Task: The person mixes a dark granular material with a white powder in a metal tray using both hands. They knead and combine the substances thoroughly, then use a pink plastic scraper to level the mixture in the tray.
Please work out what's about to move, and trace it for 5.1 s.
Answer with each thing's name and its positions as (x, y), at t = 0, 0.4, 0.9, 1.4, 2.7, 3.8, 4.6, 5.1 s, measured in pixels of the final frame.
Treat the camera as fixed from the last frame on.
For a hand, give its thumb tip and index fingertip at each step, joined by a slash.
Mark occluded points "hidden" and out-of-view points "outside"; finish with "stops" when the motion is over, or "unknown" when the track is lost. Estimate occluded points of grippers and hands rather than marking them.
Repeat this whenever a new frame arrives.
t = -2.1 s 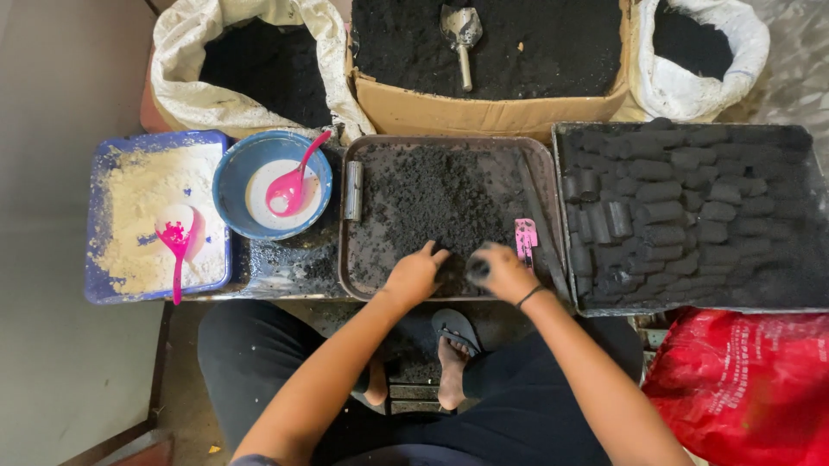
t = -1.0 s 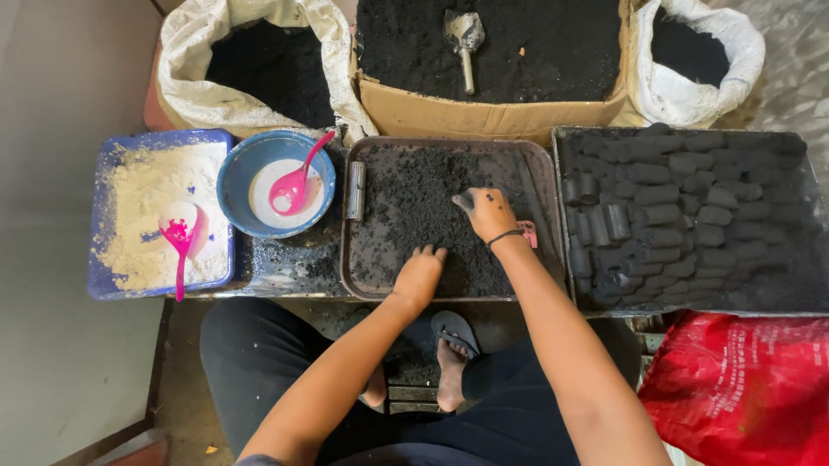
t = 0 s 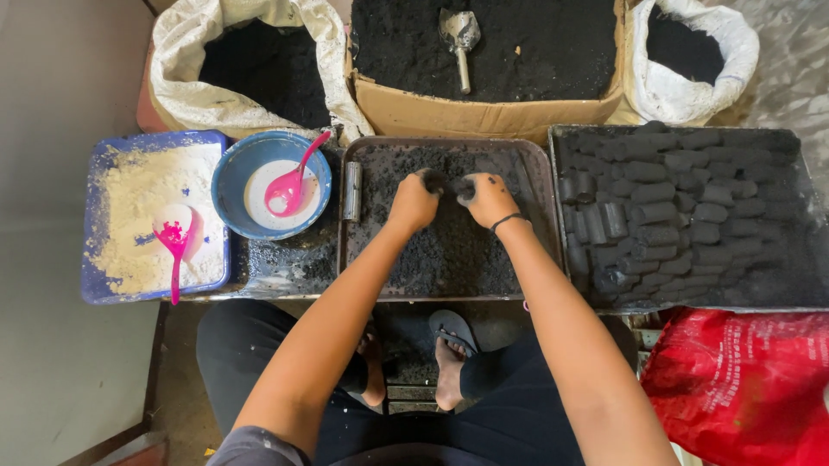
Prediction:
pink plastic scraper: (525, 241) (525, 241) (525, 241) (525, 241) (525, 241) (525, 241) (523, 255) (472, 288)
pile of dark granular mixture: (443, 220) (442, 208) (440, 208) (438, 204) (441, 213) (444, 216) (439, 207) (439, 207)
left hand: (442, 189)/(441, 183) (426, 254)/(412, 198) (427, 289)/(404, 211) (426, 257)/(415, 203) (434, 203)/(427, 182) (427, 186)/(423, 177) (412, 224)/(389, 201) (415, 242)/(392, 212)
right hand: (459, 195)/(461, 191) (458, 256)/(485, 200) (456, 285)/(476, 213) (454, 254)/(461, 195) (471, 194)/(470, 176) (450, 182)/(471, 186) (521, 263)/(530, 246) (492, 295)/(483, 276)

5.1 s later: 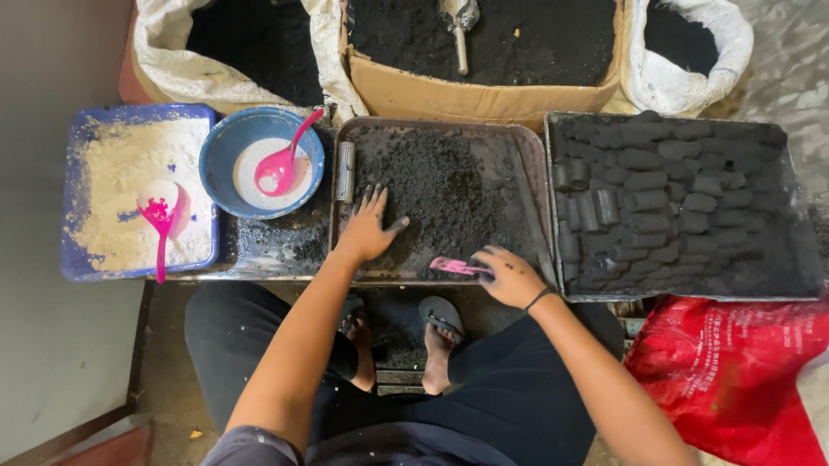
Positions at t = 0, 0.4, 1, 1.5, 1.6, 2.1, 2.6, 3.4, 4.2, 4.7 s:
pink plastic scraper: (464, 268) (454, 270) hidden hidden hidden (455, 243) (470, 266) (476, 228) (478, 248) (487, 265)
left hand: (407, 224)/(384, 193) (410, 222)/(386, 192) (412, 222)/(386, 193) (411, 221)/(387, 193) (411, 220)/(387, 191) (408, 221)/(386, 192) (410, 221)/(388, 191) (410, 222)/(387, 190) (447, 250)/(439, 228) (452, 281)/(451, 270)
right hand: (482, 279)/(474, 259) (465, 273)/(460, 261) (454, 274)/(455, 276) (455, 277)/(455, 278) (457, 268)/(457, 269) (473, 247)/(469, 241) (487, 267)/(486, 269) (490, 235)/(483, 220) (480, 253)/(489, 242) (518, 272)/(514, 261)

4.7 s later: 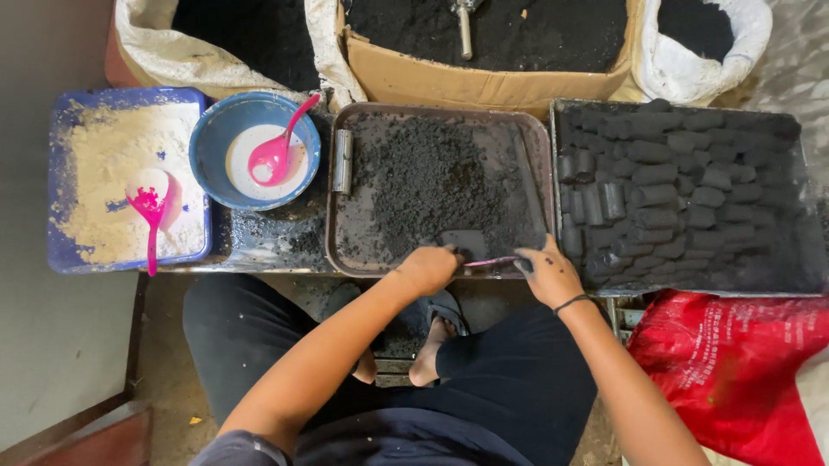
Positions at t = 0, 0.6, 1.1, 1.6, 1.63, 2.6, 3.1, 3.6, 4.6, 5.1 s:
pink plastic scraper: (490, 261) (486, 253) (483, 230) (515, 256) (512, 256) (508, 236) (521, 203) (487, 169) (479, 184) (514, 197)
left hand: (452, 277)/(452, 265) (458, 255)/(462, 252) (447, 248)/(453, 247) (485, 288)/(484, 271) (484, 286)/(485, 267) (446, 242)/(440, 204) (413, 258)/(393, 185) stops
right hand: (520, 268)/(517, 257) (519, 252)/(514, 253) (516, 227)/(532, 209) (508, 254)/(533, 247) (506, 251)/(530, 245) (508, 230)/(515, 226) (521, 204)/(528, 200) (490, 181)/(492, 173) (478, 193)/(487, 185) (514, 195)/(516, 198)

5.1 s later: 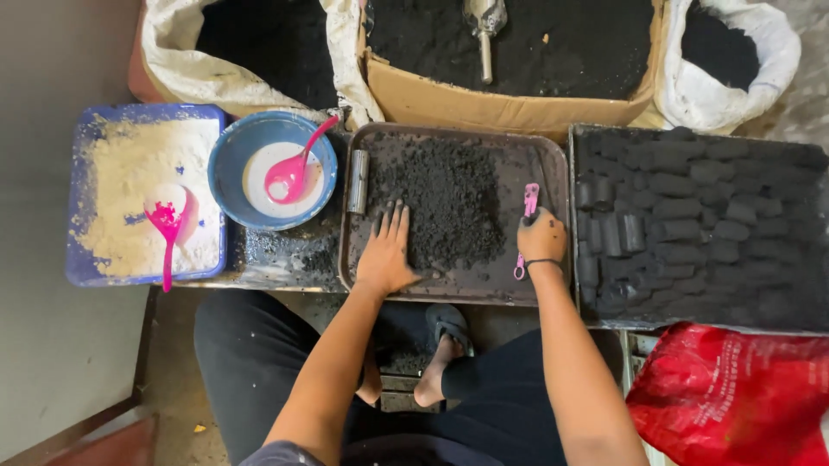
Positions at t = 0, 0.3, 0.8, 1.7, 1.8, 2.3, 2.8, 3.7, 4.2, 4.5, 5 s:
pink plastic scraper: (527, 220) (499, 204) (527, 191) (468, 150) (470, 156) (498, 166) (469, 137) (462, 162) (521, 195) (510, 220) (492, 196)
left hand: (427, 279)/(406, 208) (431, 279)/(407, 210) (433, 278)/(406, 212) (430, 271)/(404, 208) (430, 270)/(405, 207) (433, 269)/(404, 208) (432, 266)/(403, 206) (429, 253)/(392, 200) (427, 187)/(396, 158) (407, 171)/(404, 158) (483, 201)/(473, 170)
right hand: (527, 218)/(529, 221) (496, 204)/(499, 207) (531, 204)/(532, 206) (483, 161)/(476, 142) (482, 165)/(476, 147) (512, 180)/(512, 165) (481, 149)/(481, 131) (472, 165)/(468, 166) (523, 193)/(526, 196) (510, 214)/(512, 217) (495, 211)/(499, 211)

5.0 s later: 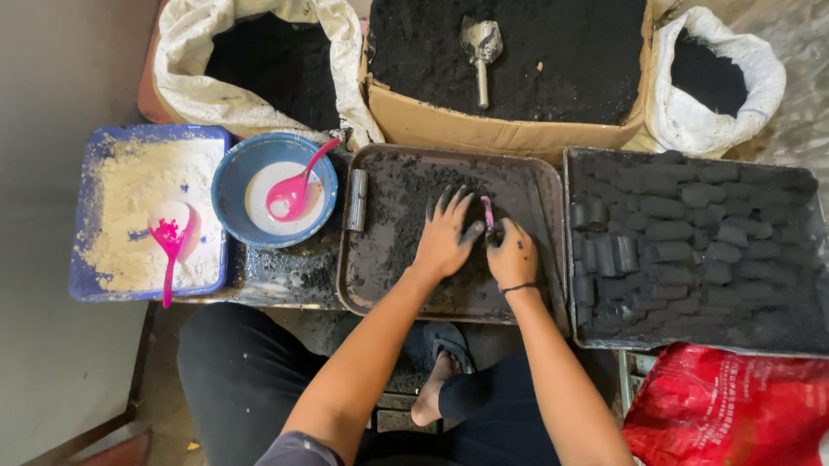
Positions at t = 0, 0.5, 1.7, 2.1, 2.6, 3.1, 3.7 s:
pink plastic scraper: (490, 220) hidden (394, 304) (418, 275) (455, 232) (409, 284) hidden
left hand: (481, 226)/(472, 196) (366, 229)/(386, 213) (327, 231)/(361, 227) (333, 226)/(335, 224) (359, 230)/(343, 209) (364, 198)/(354, 208) (331, 204)/(320, 225)
right hand: (493, 235)/(497, 235) (470, 303)/(462, 284) (410, 310)/(402, 300) (400, 251)/(399, 253) (454, 244)/(461, 238) (423, 295)/(420, 284) (366, 233)/(362, 233)

